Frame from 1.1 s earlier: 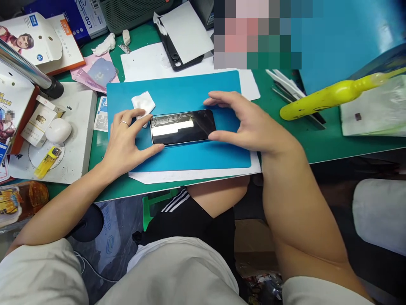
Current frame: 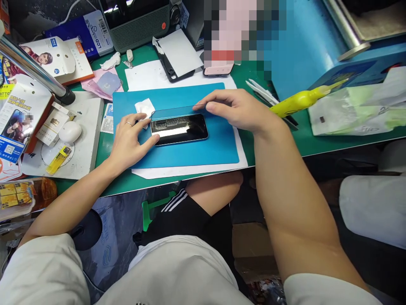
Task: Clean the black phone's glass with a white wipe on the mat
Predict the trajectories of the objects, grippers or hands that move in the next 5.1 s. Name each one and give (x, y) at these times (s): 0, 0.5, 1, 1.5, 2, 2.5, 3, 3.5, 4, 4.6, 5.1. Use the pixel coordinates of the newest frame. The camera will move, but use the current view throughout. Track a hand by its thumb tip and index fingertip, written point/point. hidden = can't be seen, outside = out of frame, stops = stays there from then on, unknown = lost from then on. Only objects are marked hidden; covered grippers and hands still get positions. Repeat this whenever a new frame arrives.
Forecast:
white wipe: (145, 108) (137, 119) (147, 123) (149, 127) (166, 135) (167, 134) (163, 131) (173, 128) (175, 129) (203, 122) (206, 123)
black-edged glass screen protector: (178, 118) (176, 104) (175, 107) (175, 103) stops
left hand: (157, 136)/(154, 122) (142, 130)/(145, 121) (145, 128)/(145, 132) (147, 131)/(147, 134) (167, 155)/(170, 139) (168, 158)/(174, 133) (168, 154)/(169, 131) (175, 162)/(180, 127) (174, 160)/(181, 129) (207, 161)/(209, 124) (208, 155)/(210, 125)
right hand: (200, 106)/(195, 112) (202, 88)/(189, 82) (194, 102)/(187, 87) (195, 140)/(202, 102) (197, 138)/(202, 102) (199, 137)/(201, 105) (198, 138)/(199, 107) unknown

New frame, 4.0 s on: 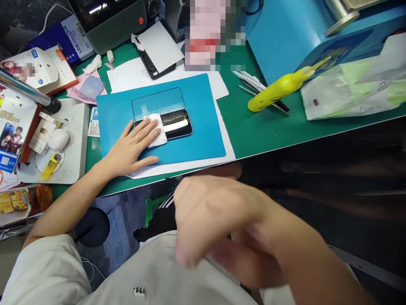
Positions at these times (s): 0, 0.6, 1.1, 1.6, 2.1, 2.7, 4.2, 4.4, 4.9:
white wipe: (157, 130) (185, 119) (188, 121) (187, 122) (189, 125) (142, 143) (171, 121) (170, 122) (173, 130)
left hand: (158, 160)/(164, 128) (190, 159)/(192, 121) (191, 153)/(192, 122) (189, 154)/(195, 123) (188, 152)/(195, 128) (144, 165)/(146, 139) (183, 160)/(179, 120) (184, 155)/(174, 123) (183, 157)/(180, 133)

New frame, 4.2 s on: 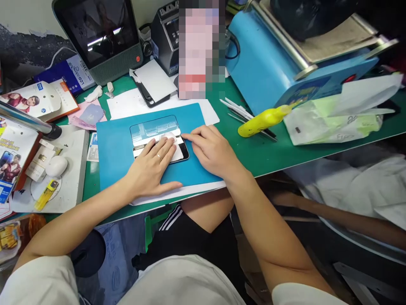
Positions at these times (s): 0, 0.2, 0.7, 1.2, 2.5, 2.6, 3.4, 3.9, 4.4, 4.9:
white wipe: (170, 147) (169, 149) (173, 157) (182, 158) (178, 149) (174, 149) (177, 143) (180, 146) (162, 149) (142, 157)
left hand: (183, 186)/(177, 146) (184, 181)/(173, 148) (183, 183)/(179, 157) (186, 191)/(189, 160) (182, 183)/(180, 156) (181, 182)/(179, 158) (169, 170)/(171, 163) (151, 172)/(140, 147) (138, 169)/(134, 157) (133, 166)/(133, 154)
right hand: (193, 141)/(177, 136) (193, 141)/(176, 135) (194, 140)/(177, 136) (194, 140)/(177, 136) (183, 153)/(173, 146) (181, 158)/(170, 151) (176, 163)/(168, 145) (175, 164)/(168, 147) (155, 170)/(152, 150) (140, 174)/(133, 160)

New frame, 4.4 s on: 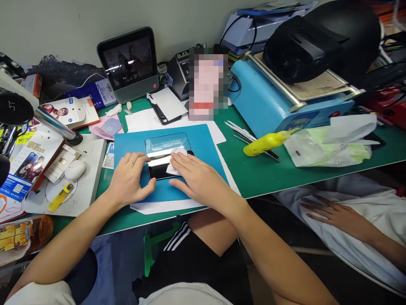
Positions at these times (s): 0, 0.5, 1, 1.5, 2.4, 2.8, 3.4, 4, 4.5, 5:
white wipe: (176, 160) (157, 166) (165, 167) (168, 167) (157, 173) (154, 174) (169, 175) (192, 162) (168, 161) (153, 172)
left hand: (154, 177)/(151, 165) (148, 174)/(149, 163) (145, 174)/(151, 166) (145, 171)/(152, 166) (139, 170)/(145, 164) (141, 165)/(145, 163) (155, 173)/(150, 159) (159, 178)/(149, 160) (143, 162)/(146, 155) (143, 163)/(146, 155)
right hand: (169, 180)/(167, 161) (155, 182)/(148, 169) (167, 199)/(155, 174) (167, 185)/(158, 175) (145, 197)/(148, 169) (141, 205)/(146, 173) (157, 206)/(161, 174) (181, 184)/(185, 159) (149, 188)/(163, 156) (139, 204)/(145, 171)

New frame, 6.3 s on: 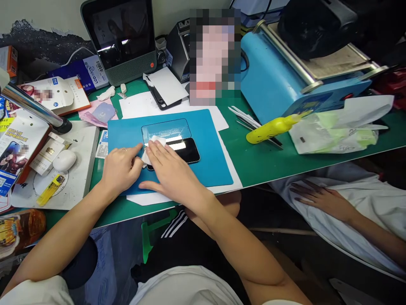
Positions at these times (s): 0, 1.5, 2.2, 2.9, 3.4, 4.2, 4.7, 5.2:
white wipe: (153, 150) (151, 152) (166, 156) (185, 150) (160, 152) (166, 164) (194, 155) (166, 149)
left hand: (136, 157)/(142, 147) (135, 155)/(140, 142) (136, 155)/(142, 145) (139, 155)/(144, 145) (139, 155)/(144, 145) (145, 156)/(146, 148) (142, 154)/(146, 150) (143, 161)/(143, 148)
right hand: (137, 183)/(146, 147) (136, 183)/(144, 149) (155, 188)/(157, 156) (172, 176)/(177, 146) (145, 181)/(154, 148) (155, 195)/(158, 163) (180, 181)/(184, 151) (149, 177)/(158, 145)

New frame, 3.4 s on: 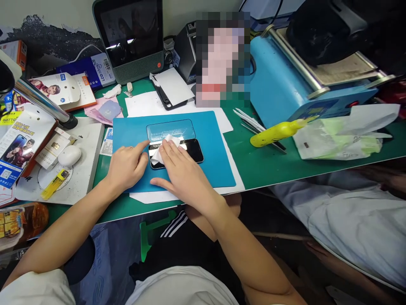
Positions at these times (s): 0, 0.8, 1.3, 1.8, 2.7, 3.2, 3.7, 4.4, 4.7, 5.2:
white wipe: (164, 150) (170, 162) (198, 154) (171, 147) (157, 159) (194, 158) (183, 143) (174, 150) (176, 150) (172, 152)
small cream cigarette box: (53, 149) (53, 149) (53, 149) (53, 149) (53, 149) (53, 149) (53, 149) (58, 148) (69, 127) (270, 154)
left hand: (143, 152)/(148, 142) (149, 154)/(150, 146) (147, 151)/(150, 148) (147, 159)/(147, 146) (160, 170)/(148, 145) (160, 173)/(148, 145) (159, 167)/(148, 145) (89, 131)/(81, 136) (81, 122)/(83, 114) (327, 189)/(311, 195)
right hand: (148, 178)/(158, 146) (158, 193)/(162, 161) (184, 179)/(188, 150) (153, 175)/(162, 143) (145, 192)/(150, 158) (185, 184)/(185, 153) (167, 168)/(176, 138) (160, 176)/(166, 146) stops

